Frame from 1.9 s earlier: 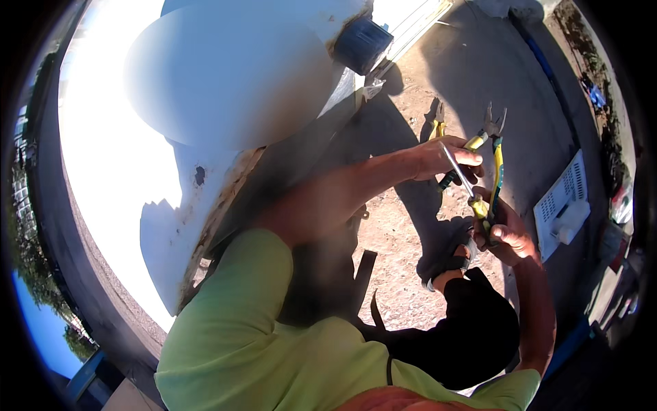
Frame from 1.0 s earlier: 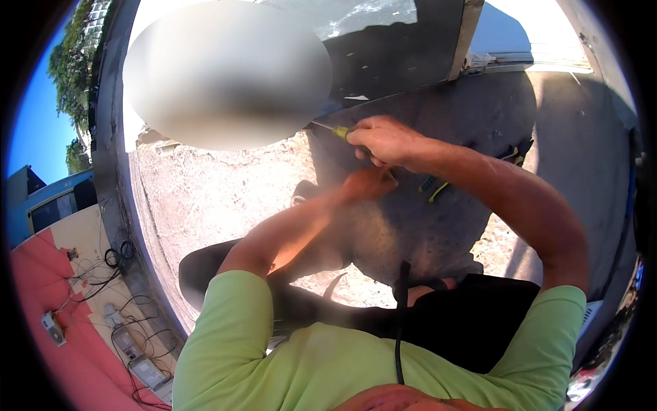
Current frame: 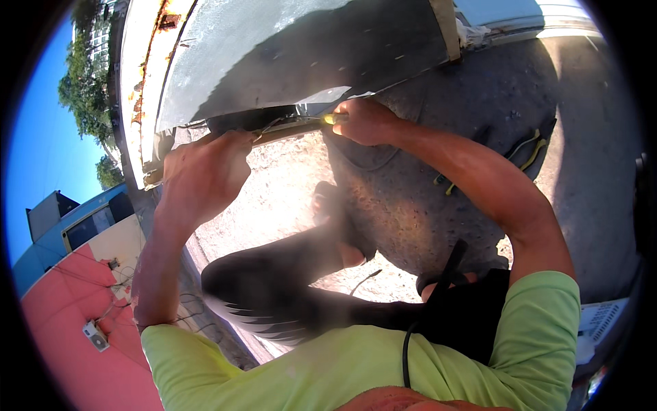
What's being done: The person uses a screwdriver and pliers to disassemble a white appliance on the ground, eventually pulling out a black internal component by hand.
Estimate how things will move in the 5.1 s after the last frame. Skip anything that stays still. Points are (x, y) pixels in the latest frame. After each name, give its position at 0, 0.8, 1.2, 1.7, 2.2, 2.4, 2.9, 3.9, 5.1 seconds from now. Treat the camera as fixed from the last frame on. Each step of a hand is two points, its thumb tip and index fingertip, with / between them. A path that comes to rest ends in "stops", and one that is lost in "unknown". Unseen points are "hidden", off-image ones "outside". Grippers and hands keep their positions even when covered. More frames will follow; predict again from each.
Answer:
amber-handled screwdriver: (255, 136) (256, 126) (248, 128) (243, 126) (261, 130) (266, 132) (264, 133) (270, 154) (269, 156)
left hand: (235, 158)/(243, 140) (250, 132)/(252, 118) (243, 135)/(243, 123) (241, 129)/(231, 123) (263, 132)/(248, 134) (269, 135)/(254, 139) (269, 132)/(264, 119) (287, 151)/(279, 136) (286, 154)/(280, 139)
right hand: (336, 128)/(340, 122) (338, 130)/(340, 119) (340, 130)/(339, 117) (338, 134)/(336, 119) (339, 133)/(339, 128) (327, 132)/(341, 140) (317, 130)/(337, 144) (322, 128)/(334, 144) (334, 128)/(342, 122)

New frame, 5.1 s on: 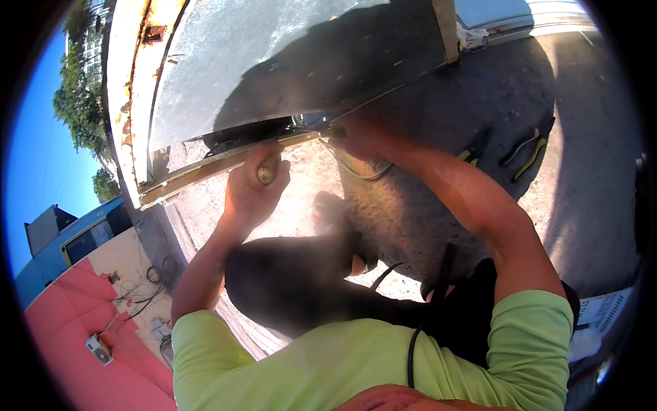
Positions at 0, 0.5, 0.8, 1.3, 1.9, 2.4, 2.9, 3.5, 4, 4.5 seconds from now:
yellow and black screwdriver: (326, 133) (323, 140) (324, 134) (330, 136) (325, 143) (326, 122) (332, 120) (331, 125) (330, 130) (324, 139)
amber-handled screwdriver: (268, 169) (263, 177) (266, 174) (286, 170) (298, 161) (302, 175) (296, 182) (293, 189) stops
left hand: (286, 167)/(278, 151) (282, 172)/(274, 155) (284, 171)/(275, 153) (302, 167)/(292, 150) (316, 182)/(317, 170) (309, 206)/(312, 193) (297, 214)/(302, 198) (289, 220)/(294, 206) stops
right hand: (333, 137)/(341, 130) (325, 142)/(338, 153) (320, 132)/(337, 141) (342, 133)/(339, 139) (326, 148)/(342, 157) (333, 128)/(343, 131) (339, 119)/(347, 119) (336, 135)/(346, 130) (327, 134)/(337, 137) (322, 146)/(343, 154)

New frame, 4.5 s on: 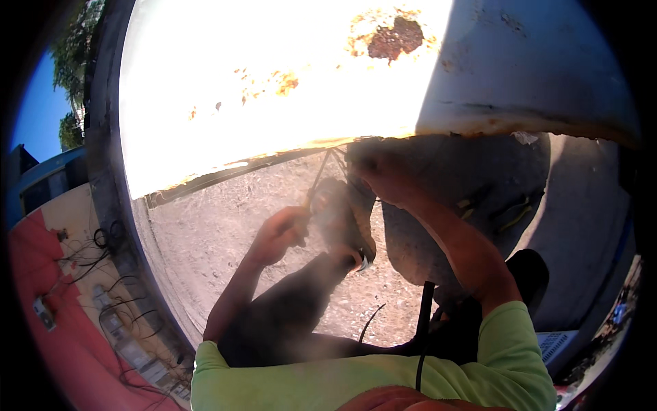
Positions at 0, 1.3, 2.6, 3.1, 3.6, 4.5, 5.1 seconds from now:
yellow and black screwdriver: (359, 161) (367, 160) (388, 176) (382, 216) stops
amber-handled screwdriver: (308, 200) (310, 194) (317, 198) (327, 194) (328, 194) hidden hidden
yellow and teal pliers: (467, 208) (467, 208) (467, 208) (454, 218) (456, 197) (362, 209) (359, 199)
left hand: (301, 228)/(308, 214) (303, 221)/(311, 208) (311, 228)/(319, 214) (322, 220)/(330, 208) (327, 218)/(335, 206) (366, 208)/(368, 194) (359, 195)/(369, 193)
right hand: (352, 166)/(366, 178) (369, 153)/(370, 150) (384, 174)/(385, 163) (467, 211)/(457, 190) (467, 218)/(473, 204) (370, 224)/(364, 198) (356, 221)/(353, 211)

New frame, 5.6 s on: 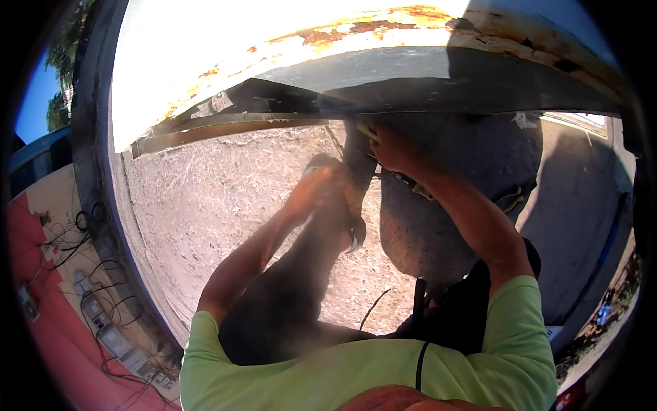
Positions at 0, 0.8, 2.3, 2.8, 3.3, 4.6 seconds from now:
yellow and teal pliers: (365, 130) (363, 122) (361, 127) (360, 132) (351, 135) (358, 127)
left hand: (324, 170)/(339, 170) (329, 179)/(339, 178) (330, 177)/(339, 176) (333, 179)/(339, 176) (336, 172)/(341, 167) (361, 111)/(370, 111)
right hand: (372, 141)/(365, 121) (371, 141)/(377, 111) (370, 142)/(363, 124) (357, 146)/(357, 133) (343, 150)/(347, 158) (366, 140)/(366, 126)

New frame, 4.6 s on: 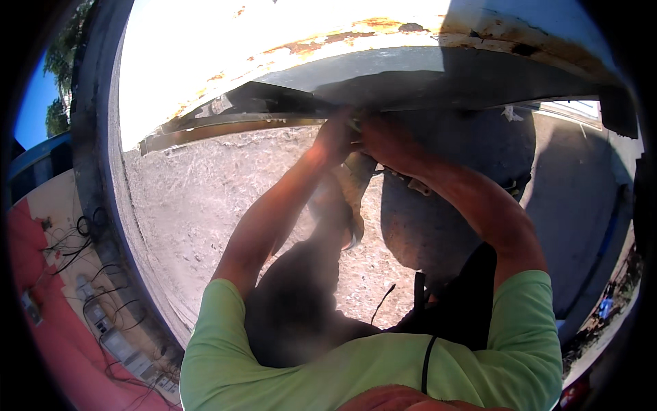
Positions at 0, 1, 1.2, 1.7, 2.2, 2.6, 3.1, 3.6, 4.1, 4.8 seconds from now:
yellow and teal pliers: (353, 125) (361, 123) (356, 127) (366, 125) (356, 138) (366, 140) (363, 130) (361, 122) stops
left hand: (356, 110)/(365, 110) (349, 111)/(358, 110) (344, 111)/(353, 112) (352, 114)/(364, 116) (344, 155)/(346, 154) (358, 136)/(369, 135) (378, 130)/(383, 128) (353, 111)/(360, 112) (351, 113)/(370, 107) (343, 113)/(368, 104)
right hand: (361, 138)/(361, 124) (363, 134)/(367, 119) (346, 145)/(350, 131) (376, 139)/(369, 121) (363, 158)/(364, 155) (379, 159)/(372, 155) (397, 123)/(395, 128) (383, 122)/(389, 130) (381, 118)/(384, 126) (374, 121)/(383, 130)

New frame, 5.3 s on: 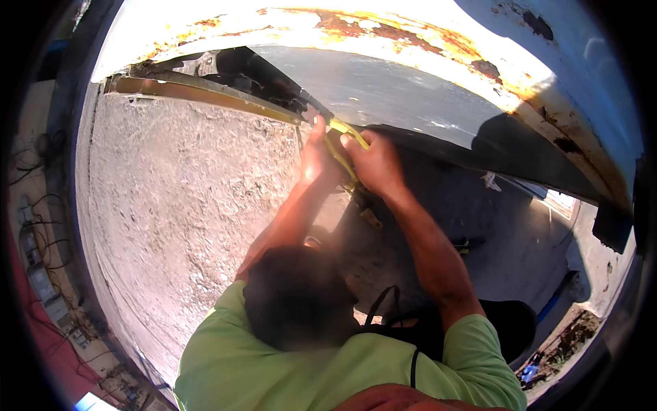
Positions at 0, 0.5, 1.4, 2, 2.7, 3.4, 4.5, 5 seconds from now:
yellow and black screwdriver: (351, 189) (351, 189) hidden hidden (354, 199) (262, 155) (274, 107) (269, 114)
yellow and teal pliers: (335, 133) (331, 129) (330, 134) (327, 136) (324, 130) (321, 132) (315, 129) (313, 129)
left hand: (317, 116)/(345, 115) (311, 109)/(336, 107) (308, 108)/(323, 116) (306, 107)/(325, 115) (366, 208)/(365, 197) (248, 191)/(258, 157) (285, 123)/(280, 103) (279, 132)/(271, 117)
right hand: (345, 138)/(352, 147) (339, 132)/(347, 139) (335, 140)/(338, 149) (344, 131)/(328, 141) (338, 125)/(323, 137) (331, 125)/(317, 131) (321, 122)/(312, 134) (320, 124)/(309, 129)

